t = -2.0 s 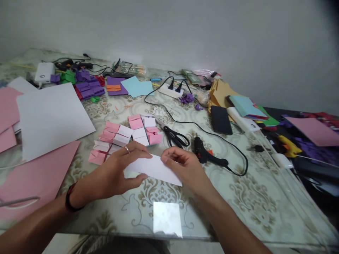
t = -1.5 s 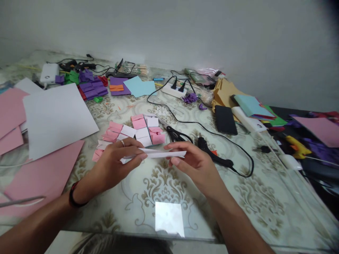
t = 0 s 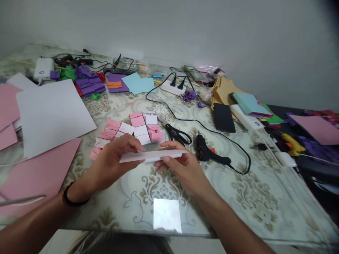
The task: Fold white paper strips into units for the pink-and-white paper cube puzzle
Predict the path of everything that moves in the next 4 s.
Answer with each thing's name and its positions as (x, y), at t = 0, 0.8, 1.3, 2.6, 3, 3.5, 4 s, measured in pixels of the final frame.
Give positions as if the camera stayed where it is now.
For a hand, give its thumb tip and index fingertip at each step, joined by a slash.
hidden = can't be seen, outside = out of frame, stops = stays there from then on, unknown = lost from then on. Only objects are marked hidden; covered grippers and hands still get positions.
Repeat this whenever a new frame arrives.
left hand: (142, 158)/(142, 153) (148, 159)/(150, 155) (151, 158)/(153, 156) (149, 155)/(149, 158) (147, 154)/(147, 159) (147, 155)/(150, 154) (148, 156)/(148, 161)
right hand: (161, 155)/(161, 146) (160, 156)/(155, 152) (156, 157)/(155, 164) (167, 148)/(164, 162) (173, 145)/(167, 160) (171, 145)/(167, 161) (157, 156)/(155, 170)

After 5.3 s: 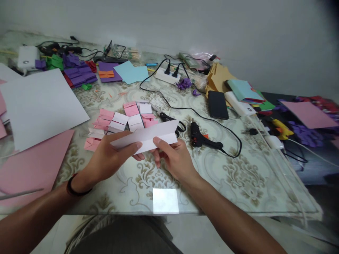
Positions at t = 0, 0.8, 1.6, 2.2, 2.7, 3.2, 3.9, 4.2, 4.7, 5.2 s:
white paper strip: (146, 138) (152, 142) (150, 143) (151, 141) (137, 131) (144, 138) (152, 144) (154, 137) (153, 138) (135, 177)
left hand: (142, 144)/(143, 147) (145, 144)/(145, 152) (144, 145)/(143, 156) (143, 144)/(143, 156) (135, 138)/(134, 150) (140, 144)/(138, 157) (145, 146)/(144, 159) (144, 153)/(137, 168) (145, 157)/(145, 158) (138, 154)/(137, 156)
right hand: (154, 137)/(154, 151) (153, 141)/(154, 149) (153, 139)/(157, 150) (148, 147)/(156, 162) (185, 124)/(191, 138) (166, 134)/(173, 153) (148, 147)/(157, 163) (155, 144)/(162, 160) (152, 147)/(160, 160) (147, 176)/(159, 180)

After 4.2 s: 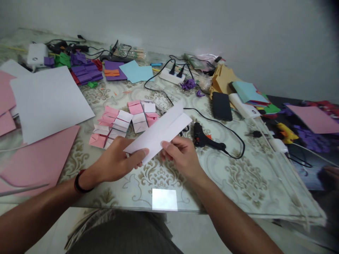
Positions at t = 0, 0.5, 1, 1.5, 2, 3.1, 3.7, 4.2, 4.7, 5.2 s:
white paper strip: (158, 134) (157, 135) (138, 172) (148, 162) (145, 157) (139, 154) (149, 159) (146, 167) (144, 154) (149, 158)
left hand: (148, 150)/(141, 164) (150, 153)/(148, 155) (142, 150)/(141, 152) (142, 149)/(144, 150) (141, 145)/(140, 150) (136, 140)/(135, 147) (144, 146)/(147, 152) (143, 153)/(145, 158) (138, 142)/(140, 146) (147, 149)/(150, 152)
right hand: (159, 141)/(165, 157) (156, 144)/(164, 157) (150, 172)/(162, 176) (150, 150)/(149, 155) (159, 145)/(160, 150) (179, 137)/(180, 141) (152, 145)/(150, 147) (151, 153)/(151, 156) (167, 138)/(167, 137) (154, 149)/(154, 152)

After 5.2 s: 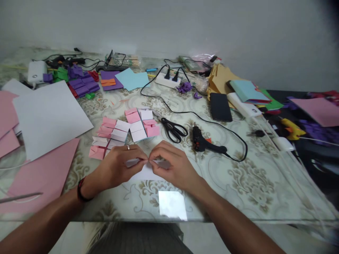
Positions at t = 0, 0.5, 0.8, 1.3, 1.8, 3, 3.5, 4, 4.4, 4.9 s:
white paper strip: (148, 170) (146, 168) (139, 159) (144, 167) (147, 170) (144, 152) (148, 172) (146, 169) (144, 164) (152, 176)
left hand: (146, 160)/(148, 163) (140, 156)/(141, 160) (134, 147)/(134, 151) (141, 157)/(144, 160) (133, 158)/(137, 162) (136, 146)/(132, 154) (145, 167)/(142, 172) (149, 169)/(136, 172) (147, 163)/(150, 165) (144, 158)/(144, 152)
right hand: (152, 160)/(152, 164) (157, 157)/(157, 162) (172, 144)/(172, 147) (150, 156)/(150, 161) (154, 157)/(155, 163) (162, 161)/(153, 155) (152, 178)/(150, 173) (149, 167)/(152, 168) (150, 156)/(149, 146) (145, 161)/(144, 159)

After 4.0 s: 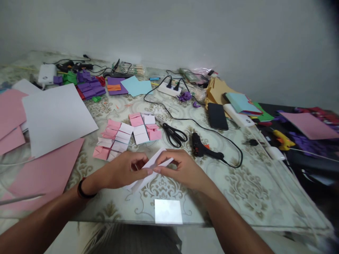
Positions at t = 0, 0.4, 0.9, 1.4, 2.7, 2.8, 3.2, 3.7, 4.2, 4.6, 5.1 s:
white paper strip: (149, 170) (148, 165) (155, 176) (153, 163) (153, 156) (153, 155) (151, 156) (152, 156) (151, 162) (149, 165) (149, 166)
left hand: (153, 170)/(140, 173) (150, 164)/(153, 167) (148, 159)/(147, 153) (147, 159)/(149, 152) (147, 157)/(152, 155) (147, 157)/(152, 155) (146, 162)/(150, 162) (146, 159)/(151, 156) (147, 158)/(150, 156) (144, 162)/(147, 161) (145, 165)/(150, 160)
right hand: (153, 167)/(156, 169) (155, 157)/(153, 148) (149, 162)/(148, 160) (156, 161)/(152, 156) (158, 160)/(155, 155) (157, 161)/(155, 155) (158, 163)/(154, 157) (156, 162)/(154, 155) (156, 159)/(153, 157) (152, 161)/(151, 160) (152, 165)/(150, 159)

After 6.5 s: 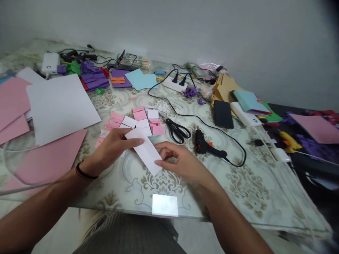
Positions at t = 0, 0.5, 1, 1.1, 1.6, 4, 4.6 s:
white paper strip: (145, 151) (149, 173) (149, 177) (150, 179) (150, 178) (143, 137) (144, 152)
right hand: (154, 163)/(151, 152) (151, 153)/(155, 158) (152, 153)/(159, 161) (154, 152)/(160, 164) (153, 153)/(160, 162) (148, 159)/(156, 163) (155, 156)/(160, 160)

